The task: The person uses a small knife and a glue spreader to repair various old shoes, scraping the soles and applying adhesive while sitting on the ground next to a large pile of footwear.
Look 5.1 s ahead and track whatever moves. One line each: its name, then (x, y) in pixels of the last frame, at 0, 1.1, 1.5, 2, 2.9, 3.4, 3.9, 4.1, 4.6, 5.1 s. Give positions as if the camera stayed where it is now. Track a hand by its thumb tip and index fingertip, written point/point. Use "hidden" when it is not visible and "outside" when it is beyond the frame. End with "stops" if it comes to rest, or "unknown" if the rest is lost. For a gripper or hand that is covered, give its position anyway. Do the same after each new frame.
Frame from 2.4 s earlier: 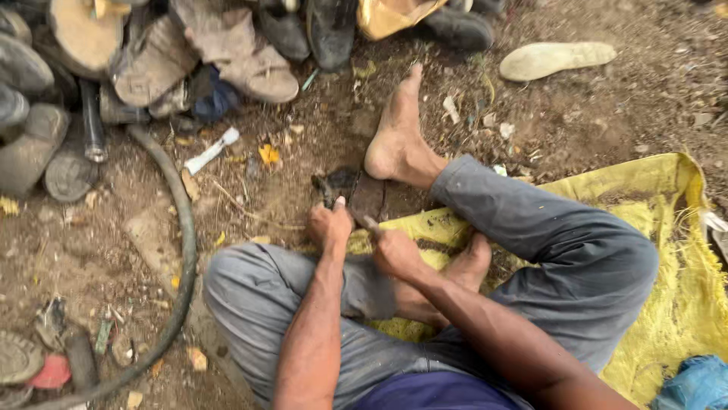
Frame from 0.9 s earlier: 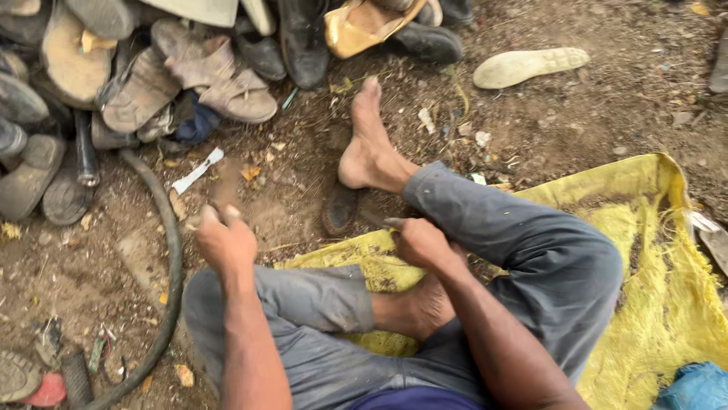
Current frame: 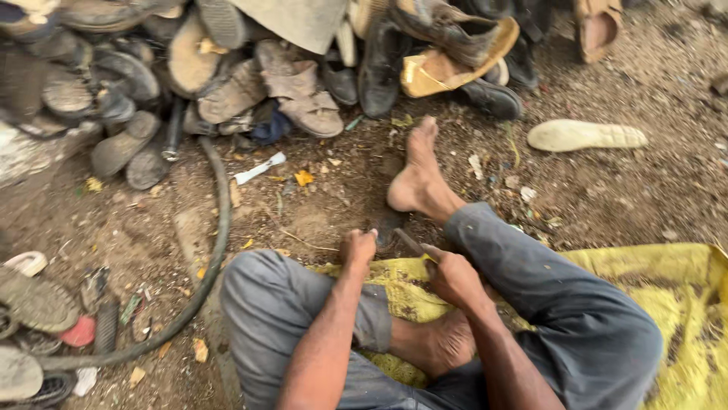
yellow-handled knife: (413, 245) (372, 224) (378, 213) (395, 219) (381, 241) (373, 252) (346, 235) (354, 246) (360, 263) (411, 268)
black lace-up shoe: (379, 68) (376, 68) (330, 155) (340, 212) (343, 207) (344, 210) (341, 206) (342, 208) (355, 209) (393, 221)
left hand: (373, 231)/(362, 239) (364, 56)/(362, 51) (316, 183)/(294, 177) (328, 237)/(324, 239) (338, 236)/(338, 238) (335, 234)/(334, 231) (338, 234)/(333, 226) (340, 235)/(336, 228) (361, 243)/(357, 237) (416, 245)/(413, 242)
right hand: (427, 261)/(423, 245) (381, 246)/(382, 221) (384, 238)/(385, 216) (394, 237)/(399, 222) (357, 240)/(359, 237) (387, 275)/(390, 276) (355, 253)/(358, 250) (359, 255)/(366, 261) (362, 268)/(363, 279) (404, 273)/(409, 271)

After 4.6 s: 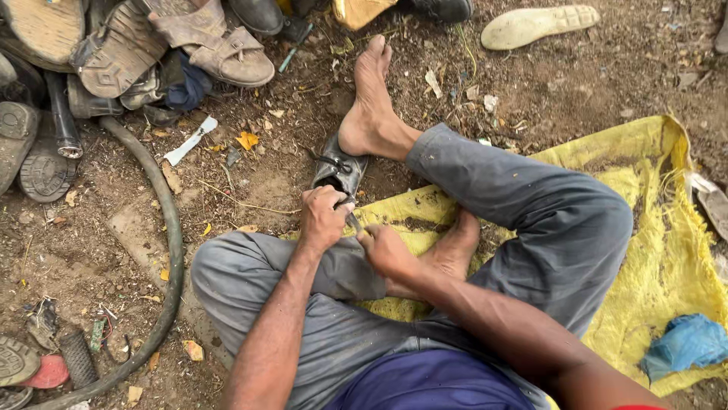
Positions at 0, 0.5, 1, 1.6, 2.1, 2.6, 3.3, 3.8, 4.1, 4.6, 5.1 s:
yellow-handled knife: (356, 225) (410, 217) (404, 224) (397, 232) (396, 212) (361, 209) (351, 208) (365, 221) (380, 191) (380, 233) (385, 231)
black lace-up shoe: (339, 171) (382, 175) (399, 176) (398, 173) (314, 199) (326, 182) (317, 167) (345, 164) (349, 170) (353, 188) (358, 175)
left hand: (352, 204)/(346, 199) (412, 192)/(408, 190) (402, 166)/(406, 166) (398, 201)/(402, 196) (373, 174)/(364, 179) (357, 163)/(352, 177) (319, 153)/(324, 160) (366, 189)/(341, 160) (371, 161)/(349, 171) (360, 157)/(346, 171) (349, 148)/(352, 165)
right hand: (359, 231)/(363, 240) (405, 224)/(408, 219) (394, 231)/(396, 227) (397, 238)/(394, 243) (396, 222)/(394, 230) (362, 210)/(364, 210) (356, 226)/(359, 225) (370, 231)/(373, 231) (383, 194)/(386, 198) (382, 240)/(385, 243) (383, 237)/(387, 235)

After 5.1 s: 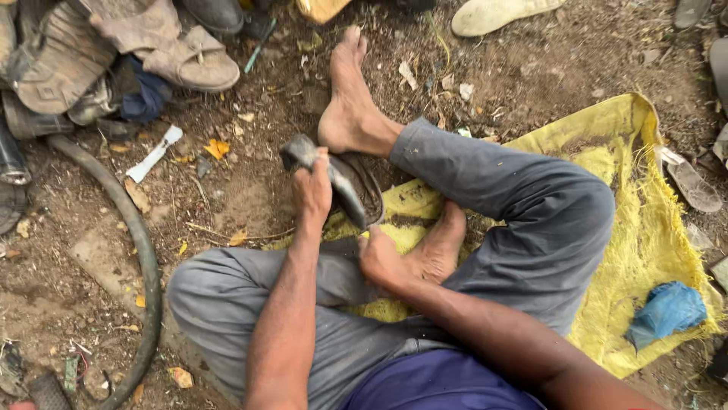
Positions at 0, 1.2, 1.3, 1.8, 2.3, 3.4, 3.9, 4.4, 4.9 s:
yellow-handled knife: (365, 233) (335, 169) (341, 178) (364, 204) (358, 221) (390, 181) (387, 194) (392, 192) (409, 179)
black lace-up shoe: (333, 180) (316, 208) (320, 208) (316, 208) (313, 223) (275, 209) (299, 208) (298, 207) (218, 139)
left hand: (321, 153)/(325, 169) (321, 174)/(311, 182) (319, 172)/(311, 183) (310, 182)/(304, 195) (302, 193)/(294, 203) (311, 186)/(295, 176) (384, 226)/(340, 176) (373, 211)/(348, 187) (231, 83)/(237, 108)
right hand: (363, 240)/(367, 237) (353, 193)/(342, 173) (360, 200)/(350, 179) (366, 223)/(364, 217) (377, 233)/(366, 220) (408, 206)/(398, 192) (399, 215)/(393, 201) (419, 211)/(409, 197) (428, 195)/(420, 178)

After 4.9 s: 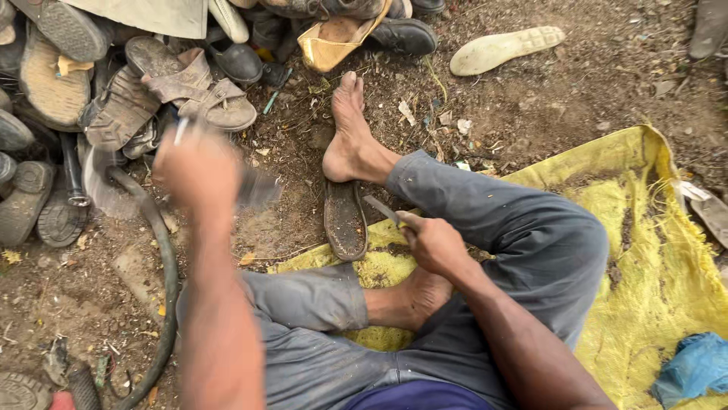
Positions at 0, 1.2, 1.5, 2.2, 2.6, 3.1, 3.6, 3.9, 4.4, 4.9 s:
yellow-handled knife: (388, 213) (350, 211) (332, 222) (335, 230) (353, 198) (295, 161) (263, 199) (268, 204) (188, 239) (182, 244)
tan flat shoe: (339, 40) (339, 40) (339, 40) (212, 189) (276, 256) (269, 203) (244, 227) (233, 231) (218, 234) (216, 234)
left hand: (222, 132)/(229, 151) (225, 225)/(219, 227) (268, 77)/(252, 70) (211, 208)/(192, 201) (275, 267)/(245, 252) (258, 241)/(234, 212) (252, 235)/(243, 201) (239, 226)/(226, 196) (169, 209)/(202, 209) (166, 212)/(199, 208)
right hand: (405, 229)/(400, 212) (371, 232)/(368, 213) (344, 234)/(338, 215) (352, 248)/(347, 232) (347, 219)/(347, 209) (291, 178)/(284, 172) (258, 219)/(250, 190) (271, 212)/(269, 201) (222, 251)/(216, 230) (216, 260)/(204, 224)

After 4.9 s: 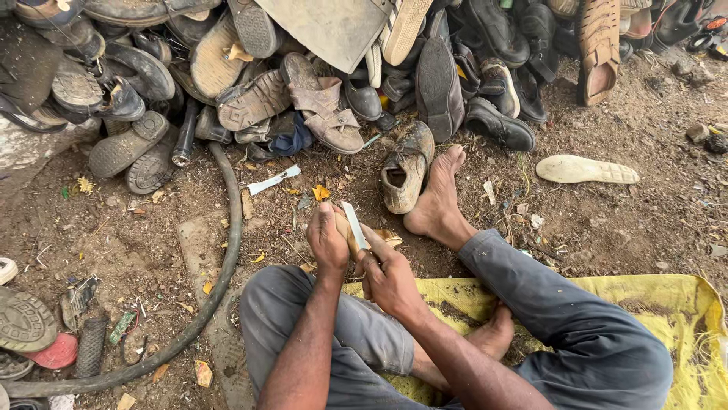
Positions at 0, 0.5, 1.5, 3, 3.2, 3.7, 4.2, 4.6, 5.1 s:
yellow-handled knife: (356, 229) (365, 231) (398, 226) (452, 299) stops
tan flat shoe: (356, 237) (369, 241) (381, 248) (394, 257) (394, 256) (401, 295) (397, 287) (395, 287) (372, 288)
left hand: (320, 206)/(340, 214) (332, 211)/(348, 219) (340, 209)/(361, 232) (363, 222)/(367, 222) (362, 220)/(365, 218) (372, 221)/(379, 235) (357, 215)/(365, 225) (376, 215)/(375, 222) (243, 184)/(248, 197)
right hand: (361, 255)/(358, 224) (367, 257)/(360, 252) (400, 263)/(399, 236) (366, 241)/(381, 216) (367, 238)/(385, 230) (373, 251)/(386, 258) (379, 245)/(377, 256) (381, 251)/(376, 260) (407, 322)/(417, 335)

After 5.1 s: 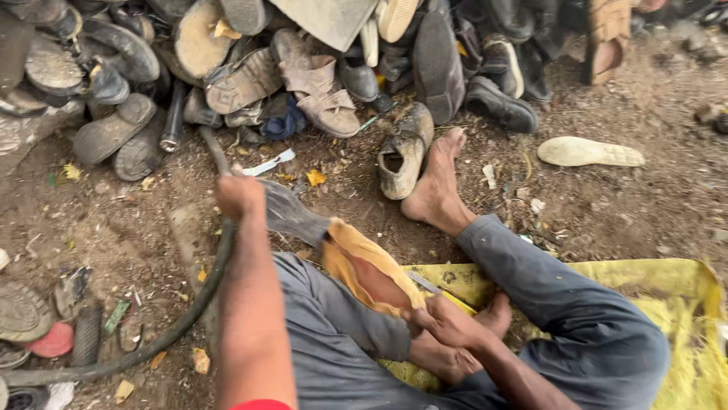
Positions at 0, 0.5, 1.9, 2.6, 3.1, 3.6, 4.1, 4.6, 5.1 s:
yellow-handled knife: (441, 293) (441, 293) (441, 293) (441, 293) (441, 293) (458, 273) (440, 261) (448, 303) hidden
tan flat shoe: (370, 273) (421, 318) (462, 243) hidden hidden hidden hidden hidden hidden
thin dark grey sole: (287, 212) (304, 218) (292, 217) (449, 272) (270, 222) hidden hidden hidden hidden
pinkish-brown strap sandal: (315, 85) (315, 85) (315, 85) (315, 85) (315, 85) (315, 85) (334, 137) (396, 255) (413, 244)
left hand: (234, 164)/(240, 178) (239, 160)/(240, 173) (348, 180)/(334, 206) (459, 250)/(447, 234) (278, 283)/(283, 255) (295, 145)/(293, 149) (304, 170)/(292, 171) (336, 262)/(328, 239) (407, 260)/(379, 237)
right hand: (406, 310)/(415, 323) (389, 165)/(421, 122) (472, 210)/(459, 201) (475, 276)/(471, 259) (493, 256)/(489, 244) (476, 117)/(423, 123) (440, 222)/(427, 217) (443, 256)/(462, 220) (413, 252)/(430, 242)

